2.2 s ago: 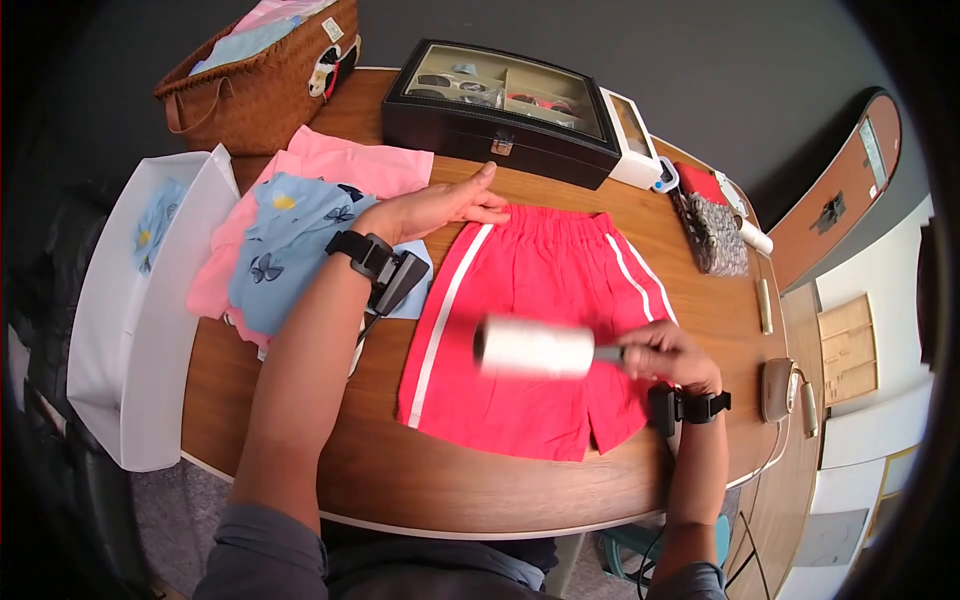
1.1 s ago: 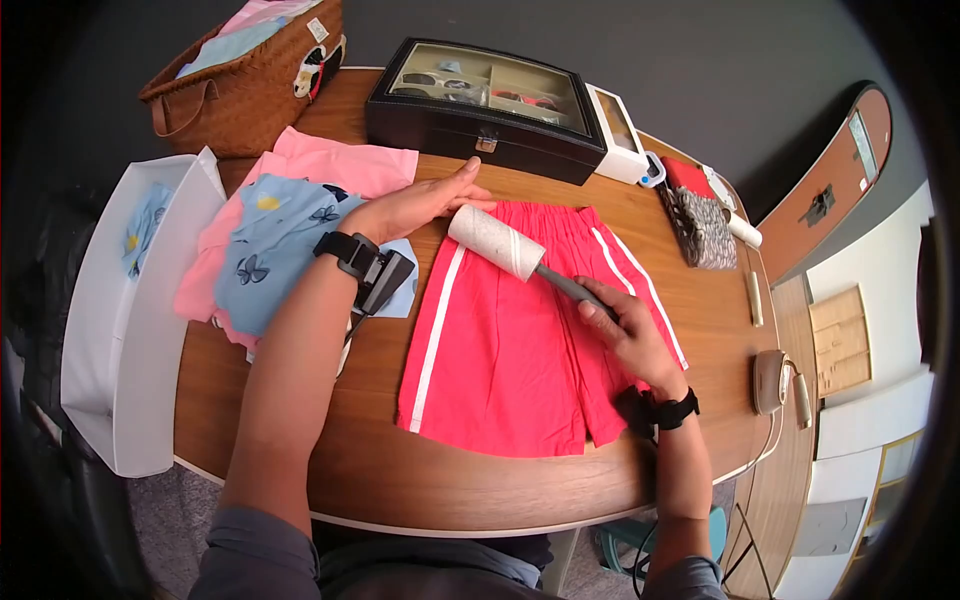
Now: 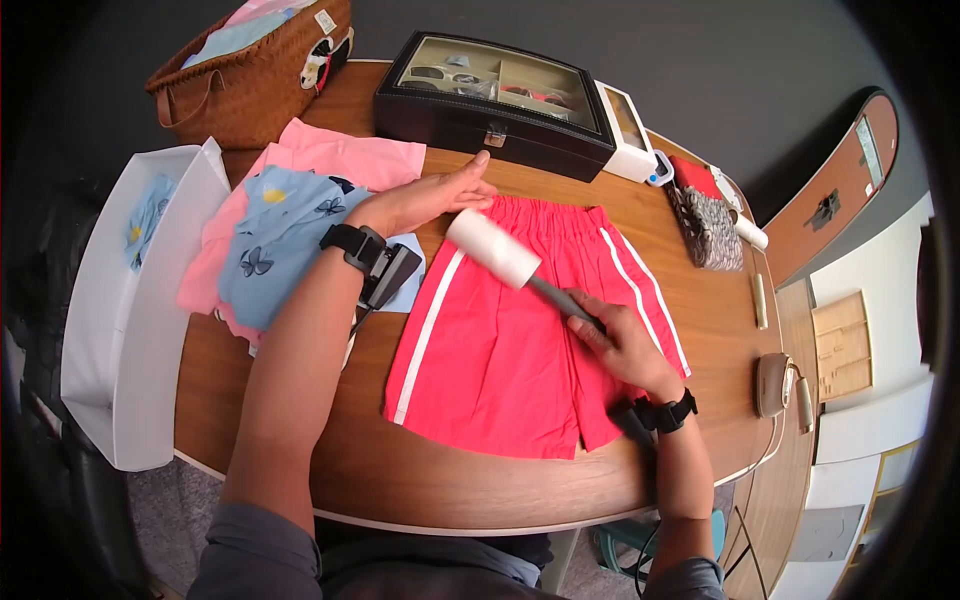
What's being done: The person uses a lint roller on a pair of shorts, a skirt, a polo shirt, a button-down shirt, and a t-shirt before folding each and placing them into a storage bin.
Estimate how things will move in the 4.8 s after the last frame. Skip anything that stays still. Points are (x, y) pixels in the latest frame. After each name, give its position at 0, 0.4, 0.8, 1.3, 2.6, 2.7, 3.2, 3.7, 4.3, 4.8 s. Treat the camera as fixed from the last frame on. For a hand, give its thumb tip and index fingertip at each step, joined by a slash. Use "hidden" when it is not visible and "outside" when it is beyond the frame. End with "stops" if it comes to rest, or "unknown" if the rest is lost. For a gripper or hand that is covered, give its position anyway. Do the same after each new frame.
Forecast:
red shorts with white stripes: (525, 327) (525, 327) (525, 327) (547, 327) (555, 330) (556, 331) (554, 352) (559, 350) (555, 339) (550, 314)
lint roller with gray handle: (514, 265) (468, 446) (558, 268) (606, 266) (644, 265) (663, 263) (551, 263) (672, 260) (661, 258) (548, 282)
left hand: (481, 153)/(488, 193) (483, 156)/(488, 194) (489, 164)/(489, 193) (505, 295)/(514, 224) (497, 291)/(495, 210) (502, 296)/(494, 211) (500, 290)/(494, 260) (490, 288)/(486, 260) (486, 285)/(473, 249) (478, 314)/(479, 218)
right hand: (574, 325)/(566, 295) (565, 438)/(533, 414) (620, 323)/(610, 304) (621, 326)/(637, 343) (640, 318)/(649, 331) (655, 309)/(663, 324) (582, 321)/(601, 326) (667, 309)/(675, 322) (658, 304)/(668, 322) (584, 344)/(606, 353)

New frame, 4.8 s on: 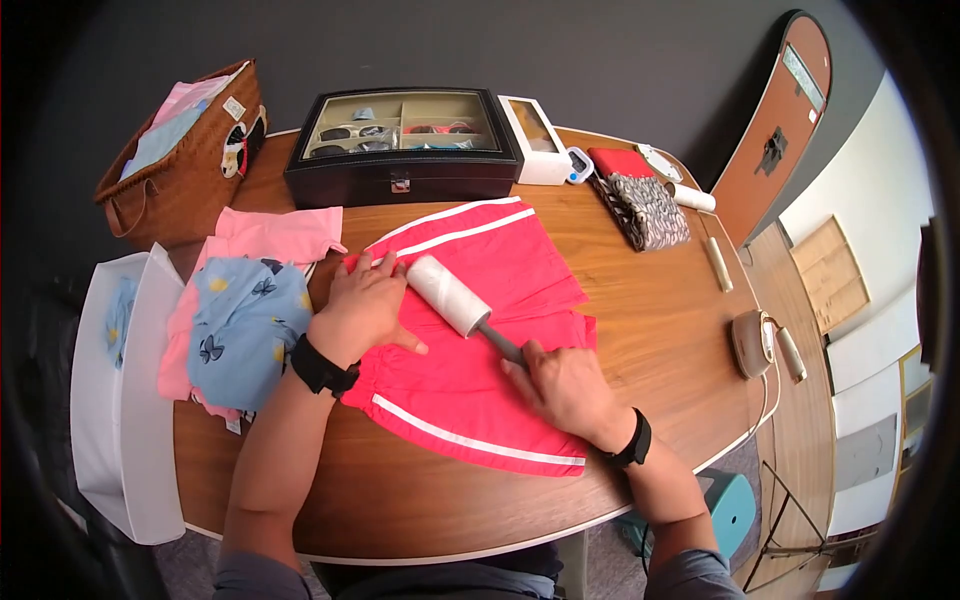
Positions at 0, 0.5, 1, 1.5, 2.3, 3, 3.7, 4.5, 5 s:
lint roller with gray handle: (466, 312) (552, 245) (529, 305) (592, 275) (593, 303) (513, 297) (499, 320) stops
right hand: (513, 363)/(542, 365) (574, 300)/(594, 314) (557, 372)/(580, 383) (595, 328)/(610, 338) (593, 358)/(615, 367) (562, 342)/(577, 335) (537, 361)/(558, 351) stops

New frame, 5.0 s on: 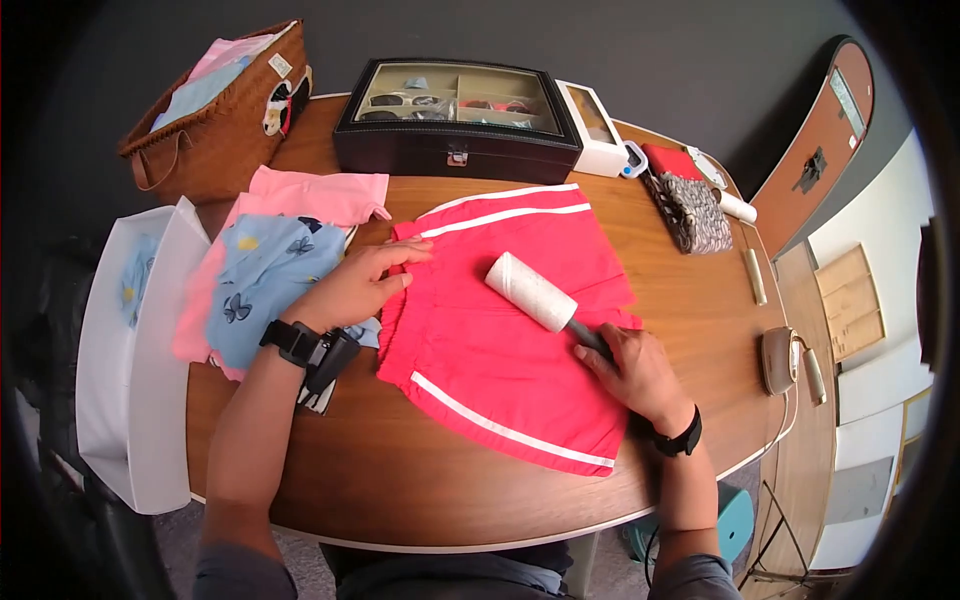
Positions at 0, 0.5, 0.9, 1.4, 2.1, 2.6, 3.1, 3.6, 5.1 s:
lint roller with gray handle: (552, 306) (555, 309) (556, 308) (551, 306) (569, 307) (578, 302) (652, 248) (724, 253) (563, 425)
left hand: (407, 281)/(433, 259) (411, 269)/(434, 255) (401, 283)/(416, 266) (401, 274)/(422, 271) (403, 276)/(424, 272) (400, 276)/(421, 273) (403, 279)/(420, 279) (405, 280)/(422, 280) (420, 357)/(435, 271)
right hand: (582, 353)/(606, 350) (583, 353)/(607, 349) (584, 353)/(607, 348) (584, 354)/(605, 350) (589, 343)/(601, 348) (596, 331)/(611, 352) (660, 287)/(644, 312) (689, 286)/(687, 310) (612, 423)/(610, 408)

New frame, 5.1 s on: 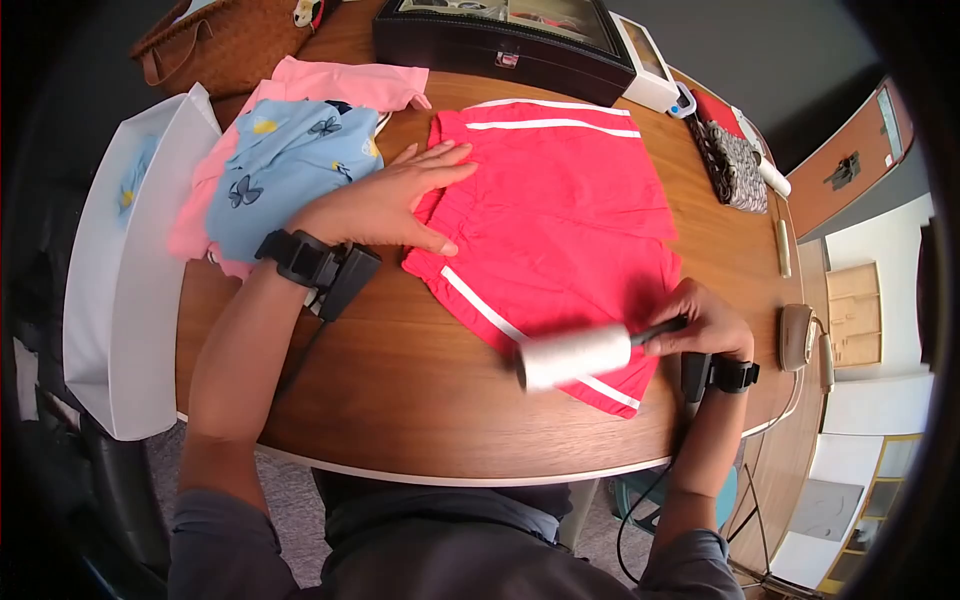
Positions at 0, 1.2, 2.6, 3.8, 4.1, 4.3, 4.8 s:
red shorts with white stripes: (552, 240) (552, 240) (565, 233) (538, 228) (528, 226) (532, 226) (516, 234)
lint roller with gray handle: (600, 349) (594, 263) (710, 208) stops
right hand: (648, 356)/(646, 341) (632, 294)/(656, 319) (656, 315)/(665, 311) (694, 239)/(707, 202) (642, 277)/(656, 235) (638, 287)/(652, 242) (613, 328)/(601, 280)

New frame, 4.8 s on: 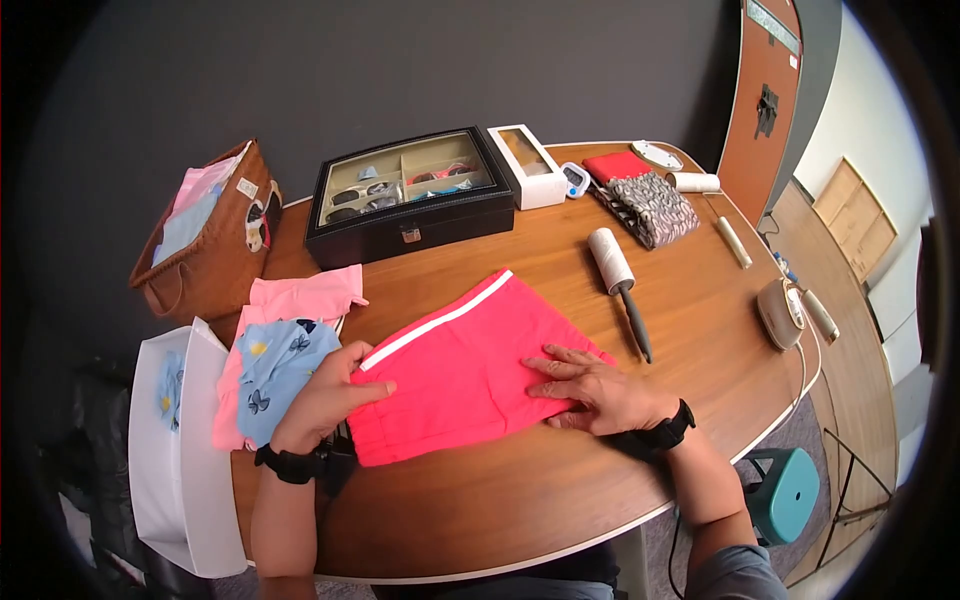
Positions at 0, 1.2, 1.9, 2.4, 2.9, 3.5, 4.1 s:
red shorts with white stripes: (468, 375) (504, 370) (494, 372) (484, 384) (130, 358) (167, 367) (165, 380)
left hand: (395, 389)/(390, 372) (461, 409)/(458, 343) (449, 392)/(416, 341) (474, 379)/(482, 363) (106, 356)/(112, 334) (178, 406)/(185, 400) (196, 418)/(207, 409)
right hand: (556, 423)/(531, 391) (544, 387)/(538, 375) (546, 373)/(554, 335) (536, 390)/(538, 359) (537, 381)/(539, 363) (538, 382)/(539, 373) (536, 395)/(537, 386)

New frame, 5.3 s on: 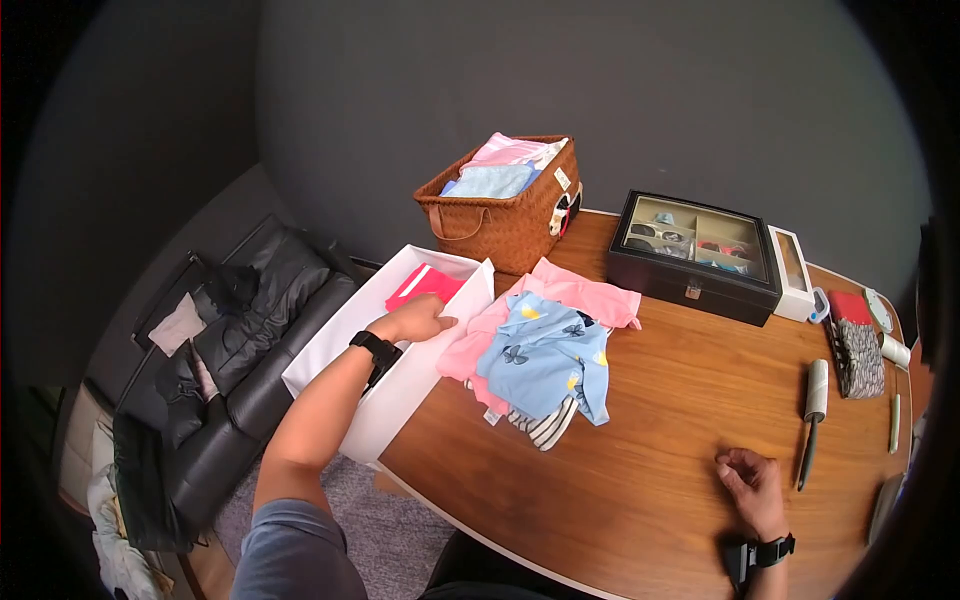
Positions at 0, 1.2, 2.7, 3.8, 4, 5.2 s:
light blue patterned skirt: (546, 354) (546, 354) (551, 358) (719, 413) (717, 414) (707, 484)
left hand: (455, 322)/(430, 327) (313, 376)/(312, 366) (534, 344)/(520, 317) (694, 442)/(717, 412) (694, 458)/(726, 429) (695, 340)/(694, 353)
right hand: (724, 470)/(725, 463) (725, 462)/(728, 462) (726, 464)/(729, 468) (716, 485)/(732, 457) (725, 469)/(736, 453) (804, 443)/(798, 434)

